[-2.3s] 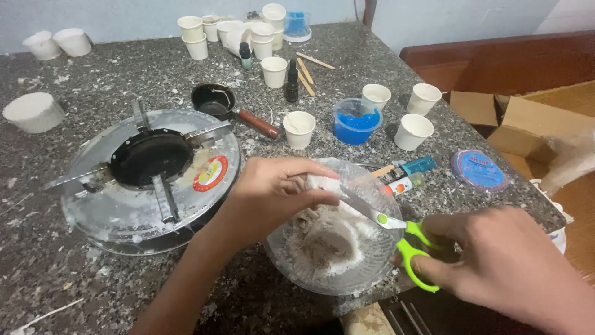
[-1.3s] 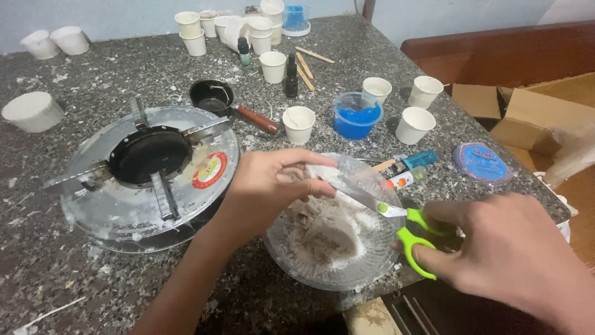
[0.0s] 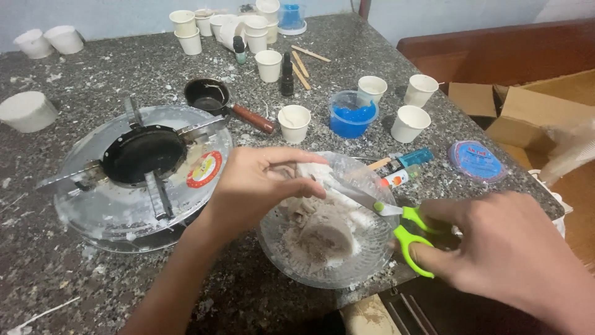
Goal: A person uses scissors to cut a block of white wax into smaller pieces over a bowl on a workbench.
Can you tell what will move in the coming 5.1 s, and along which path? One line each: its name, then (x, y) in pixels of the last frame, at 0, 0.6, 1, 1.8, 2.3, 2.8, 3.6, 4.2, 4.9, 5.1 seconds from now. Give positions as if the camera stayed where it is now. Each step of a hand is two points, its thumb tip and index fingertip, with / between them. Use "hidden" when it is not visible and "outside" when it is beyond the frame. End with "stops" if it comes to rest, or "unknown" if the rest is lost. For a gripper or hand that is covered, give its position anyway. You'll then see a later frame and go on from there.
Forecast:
green-handled scissors: (386, 210) (382, 211) (386, 213) (393, 215) (381, 214) (382, 209) (372, 207) (389, 204) (388, 209) (392, 209)
left hand: (323, 186)/(324, 176) (327, 195)/(330, 177) (321, 196)/(330, 183) (333, 198)/(334, 183) (333, 201)/(339, 179) (327, 191)/(331, 172) (314, 169)/(333, 166) (320, 183)/(332, 177) (327, 194)/(341, 170) (330, 199)/(338, 175)
right hand: (409, 241)/(442, 247) (408, 246)/(444, 245) (410, 249)/(424, 227) (403, 253)/(454, 254) (404, 246)/(445, 253) (408, 239)/(426, 246) (390, 238)/(429, 244) (424, 236)/(418, 222) (408, 242)/(456, 249) (424, 242)/(449, 241)

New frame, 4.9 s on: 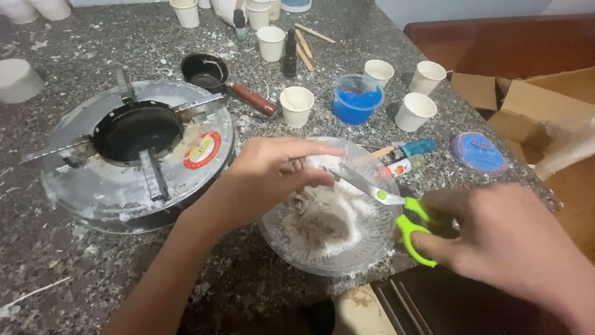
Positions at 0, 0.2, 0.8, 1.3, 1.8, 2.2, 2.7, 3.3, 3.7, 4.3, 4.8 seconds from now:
green-handled scissors: (389, 198) (391, 199) (396, 199) (390, 200) (394, 202) (395, 197) (405, 206) (385, 199) (394, 193) stops
left hand: (330, 181)/(345, 156) (332, 186)/(341, 162) (331, 182)/(341, 165) (328, 179)/(340, 164) (333, 181)/(344, 163) (332, 179)/(339, 163) (334, 177)/(344, 164) (330, 183)/(343, 166) (327, 176)/(339, 156) (328, 176)/(340, 155) (318, 164)/(336, 148)
right hand: (407, 233)/(455, 241) (422, 233)/(447, 233) (418, 233)/(410, 233) (401, 231)/(451, 242) (417, 238)/(457, 238) (422, 233)/(406, 235) (407, 253)/(436, 246) (409, 234)/(445, 236) (417, 232)/(408, 226) (413, 236)/(457, 238) (411, 232)/(446, 240)

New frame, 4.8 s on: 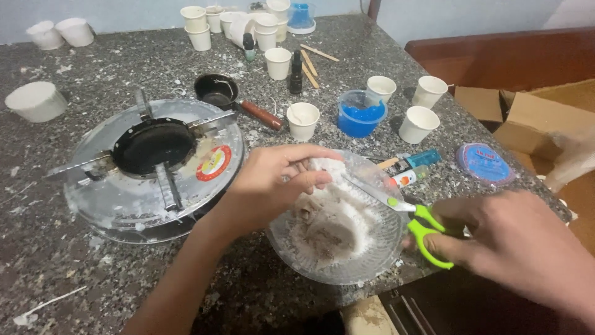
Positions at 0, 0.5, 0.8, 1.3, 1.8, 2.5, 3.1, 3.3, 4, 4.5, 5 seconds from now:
green-handled scissors: (398, 206) (405, 212) (393, 211) (390, 214) (410, 213) (400, 210) (407, 210) (399, 206) (412, 204) (395, 210) (401, 206)
small white wax block: (326, 168) (331, 172) (337, 179) (328, 177) (331, 176) (336, 176) (333, 169) (333, 170) (329, 165) (333, 175) (329, 171)
left hand: (326, 175)/(343, 161) (335, 180)/(341, 164) (337, 190)/(349, 172) (329, 183)/(339, 176) (333, 184)/(342, 169) (331, 184)/(347, 171) (333, 178)/(344, 162) (334, 181)/(347, 162) (331, 175)/(342, 159) (334, 187)/(347, 166) (330, 181)/(341, 162)
right hand: (421, 244)/(457, 251) (410, 255)/(468, 259) (412, 250)/(454, 251) (410, 249)/(446, 256) (431, 252)/(430, 251) (426, 246)/(464, 247) (417, 253)/(466, 255) (405, 242)/(458, 253) (444, 241)/(424, 244) (406, 246)/(460, 254) (434, 240)/(437, 220)

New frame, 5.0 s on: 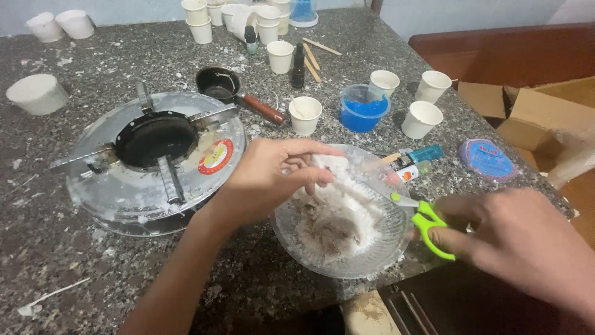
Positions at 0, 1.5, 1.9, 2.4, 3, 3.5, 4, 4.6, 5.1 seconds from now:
small white wax block: (330, 165) (330, 168) (333, 170) stops
left hand: (331, 175)/(342, 156) (331, 178)/(341, 162) (336, 180)/(344, 164) (336, 181)/(348, 171) (337, 176)/(347, 170) (332, 177)/(345, 169) (339, 185)/(351, 174) (331, 181)/(349, 172) (330, 180)/(348, 171)
right hand: (434, 235)/(437, 215) (426, 237)/(445, 236) (406, 251)/(478, 247) (419, 240)/(464, 248) (422, 247)/(433, 248) (416, 253)/(448, 257) (418, 243)/(462, 252) (417, 249)/(456, 254) (423, 251)/(443, 255)

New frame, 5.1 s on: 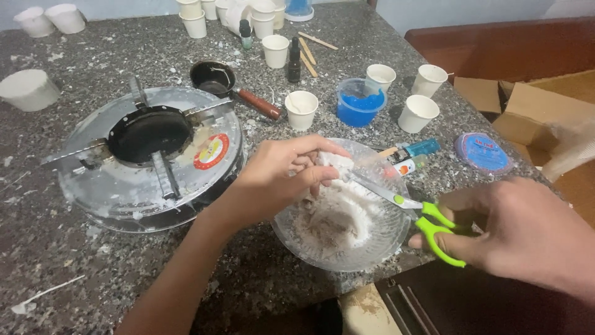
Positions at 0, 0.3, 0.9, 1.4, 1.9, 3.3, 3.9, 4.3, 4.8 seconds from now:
green-handled scissors: (405, 204) (404, 201) (400, 196) (403, 200) (404, 202) (405, 203) (391, 201) (395, 202) (405, 203)
right hand: (422, 244)/(442, 248) (426, 240)/(471, 242) (419, 232)/(449, 236) (418, 239)/(440, 248) (414, 245)/(456, 250) (420, 240)/(458, 249) (413, 238)/(462, 239) (415, 235)/(425, 241) (410, 245)/(458, 249)

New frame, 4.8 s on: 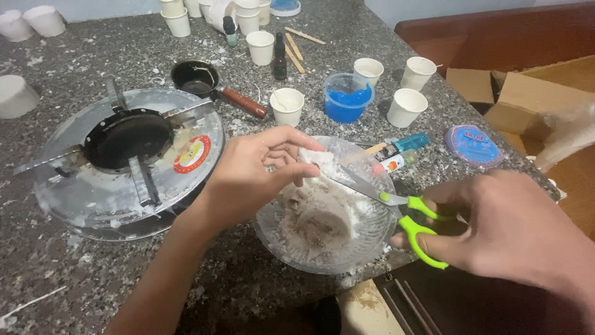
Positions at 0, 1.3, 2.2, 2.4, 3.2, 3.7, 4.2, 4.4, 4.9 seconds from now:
left hand: (318, 169)/(320, 155) (314, 163)/(324, 153) (317, 167)/(327, 160) stops
right hand: (396, 243)/(445, 246) (393, 240)/(436, 247) (396, 233)/(425, 250) (405, 234)/(410, 240) (409, 235)/(448, 238) (409, 234)/(416, 242) (397, 244)/(429, 251) (395, 239)/(440, 246) (410, 234)/(439, 233)

